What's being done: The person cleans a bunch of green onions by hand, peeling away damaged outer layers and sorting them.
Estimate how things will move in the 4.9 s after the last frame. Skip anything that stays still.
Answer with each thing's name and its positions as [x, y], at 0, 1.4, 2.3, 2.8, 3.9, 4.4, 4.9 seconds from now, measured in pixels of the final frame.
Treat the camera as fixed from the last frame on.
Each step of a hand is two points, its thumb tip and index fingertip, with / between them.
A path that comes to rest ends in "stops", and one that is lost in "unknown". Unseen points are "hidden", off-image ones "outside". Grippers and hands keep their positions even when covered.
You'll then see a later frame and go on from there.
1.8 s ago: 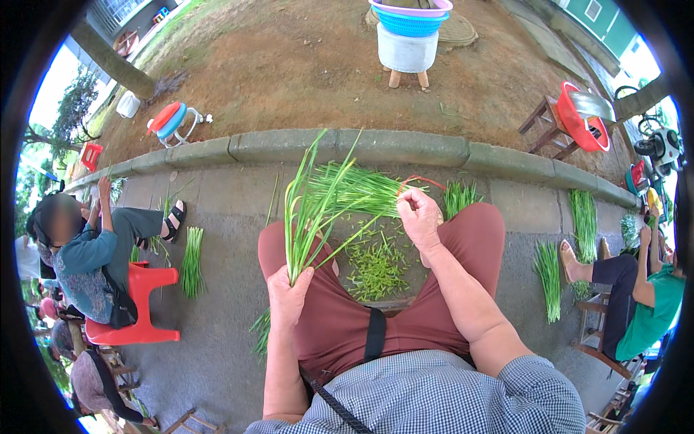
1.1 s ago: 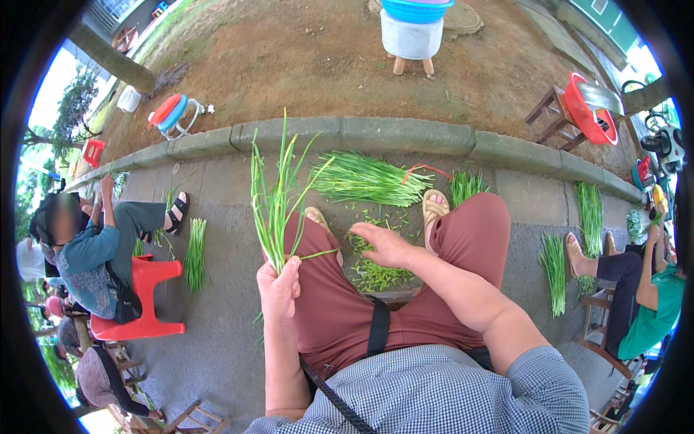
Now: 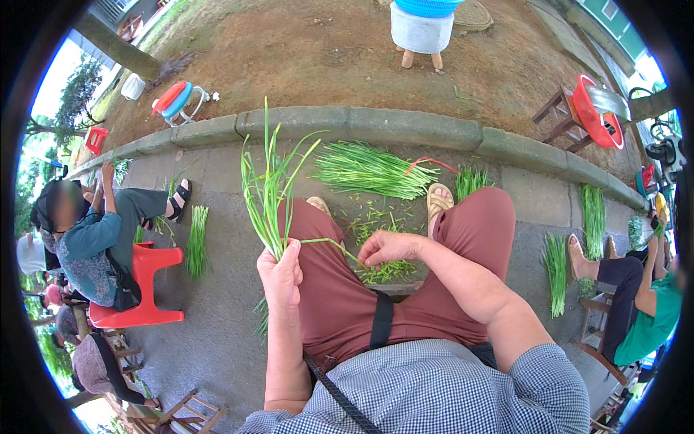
small bunch of green onions: [270, 204] [269, 203] [271, 204] [275, 204] [283, 198] [278, 201] [288, 197]
left hand: [295, 242]/[293, 244] [296, 242]/[296, 244] [297, 240]/[297, 243] [302, 242]/[301, 244] [307, 240]/[305, 243] stops
right hand: [366, 266]/[360, 267] [372, 239]/[367, 232] [359, 255]/[351, 248] [366, 228]/[364, 217] [352, 246]/[345, 244] [356, 240]/[353, 240] [367, 222]/[363, 222]

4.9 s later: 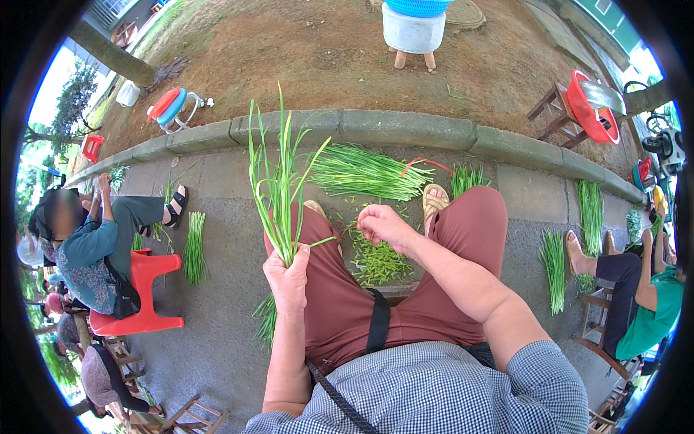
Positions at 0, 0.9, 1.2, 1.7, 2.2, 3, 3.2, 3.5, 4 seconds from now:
small bunch of green onions: [281, 202] [283, 202] [300, 202] [298, 202] [305, 201] [325, 192] [347, 175] [404, 184] [402, 120]
left hand: [303, 246]/[303, 249] [306, 245]/[305, 247] [319, 247]/[317, 248] [317, 247]/[315, 248] [322, 246]/[320, 248] [333, 231]/[340, 234] [358, 219]/[365, 223] [387, 242]/[384, 246] [396, 207]/[400, 193]
right hand: [361, 225]/[357, 225] [351, 246]/[347, 245] [354, 230]/[351, 232] [366, 242]/[351, 228] [356, 243]/[354, 243] [377, 215]/[368, 224] [386, 228]/[350, 230] [384, 180]/[373, 192] [378, 142]/[381, 167]

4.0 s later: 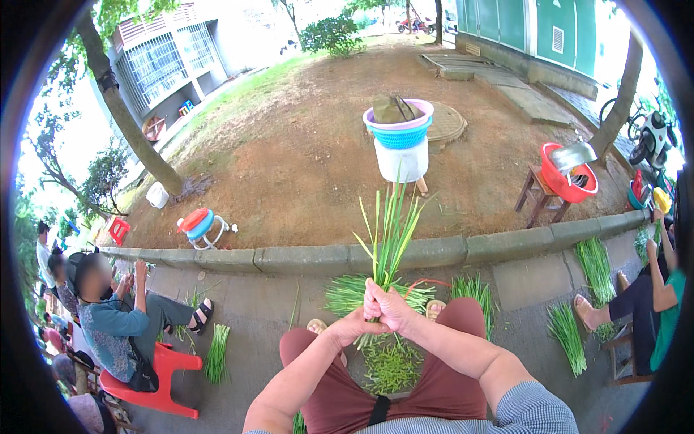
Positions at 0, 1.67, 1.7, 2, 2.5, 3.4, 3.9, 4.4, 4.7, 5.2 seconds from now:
small bunch of green onions: [386, 260] [385, 364] [382, 365] [402, 371] [397, 381] [392, 381] [392, 378] [386, 384] [388, 383] [393, 381]
left hand: [387, 326]/[391, 315] [363, 374]/[356, 392] [365, 376]/[356, 393] [375, 396]/[354, 394] [344, 403]/[338, 398] [332, 404]/[328, 402] stops
right hand: [368, 280]/[373, 298] [415, 362]/[411, 349] [404, 370]/[400, 356] [391, 400]/[386, 387] [428, 382]/[426, 374] [444, 354]/[444, 350] [457, 348]/[458, 346] [460, 325]/[461, 327] [427, 311]/[423, 305] [408, 323]/[404, 319]

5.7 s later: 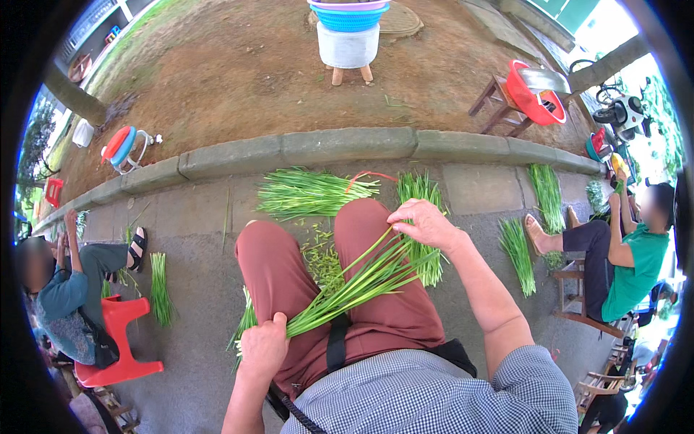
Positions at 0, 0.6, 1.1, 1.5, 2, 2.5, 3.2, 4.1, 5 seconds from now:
small bunch of green onions: [347, 293] [341, 298] [347, 297] [276, 266] [229, 254] [318, 276] [342, 281] [333, 290] [339, 286]
left hand: [284, 333]/[276, 330] [281, 331]/[277, 330] [283, 332]/[277, 329] [259, 319]/[260, 328] [215, 285]/[255, 300] [284, 302]/[295, 301] [303, 313]/[279, 310] [289, 322]/[273, 316] [296, 320]/[273, 324]
right hand: [396, 229]/[393, 223] [388, 203]/[386, 197] [421, 160]/[419, 156] [456, 151]/[451, 147] [336, 287]/[333, 284] [347, 249]/[335, 234] [440, 213]/[440, 199] [409, 247]/[405, 241] [410, 239]/[409, 236]

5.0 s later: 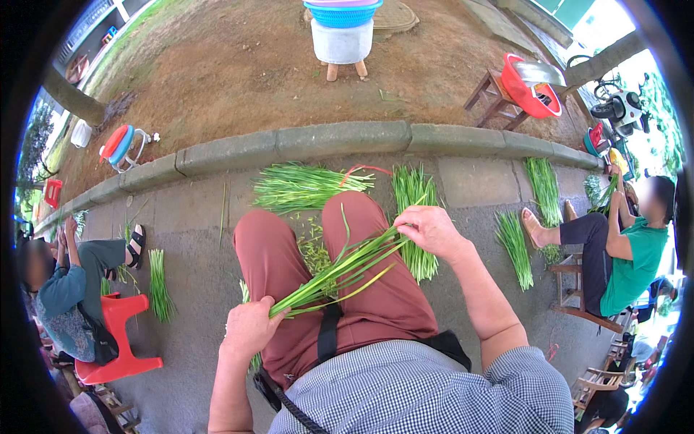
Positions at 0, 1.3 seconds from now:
right hand: [401, 229]/[401, 225] [408, 211]/[407, 210]

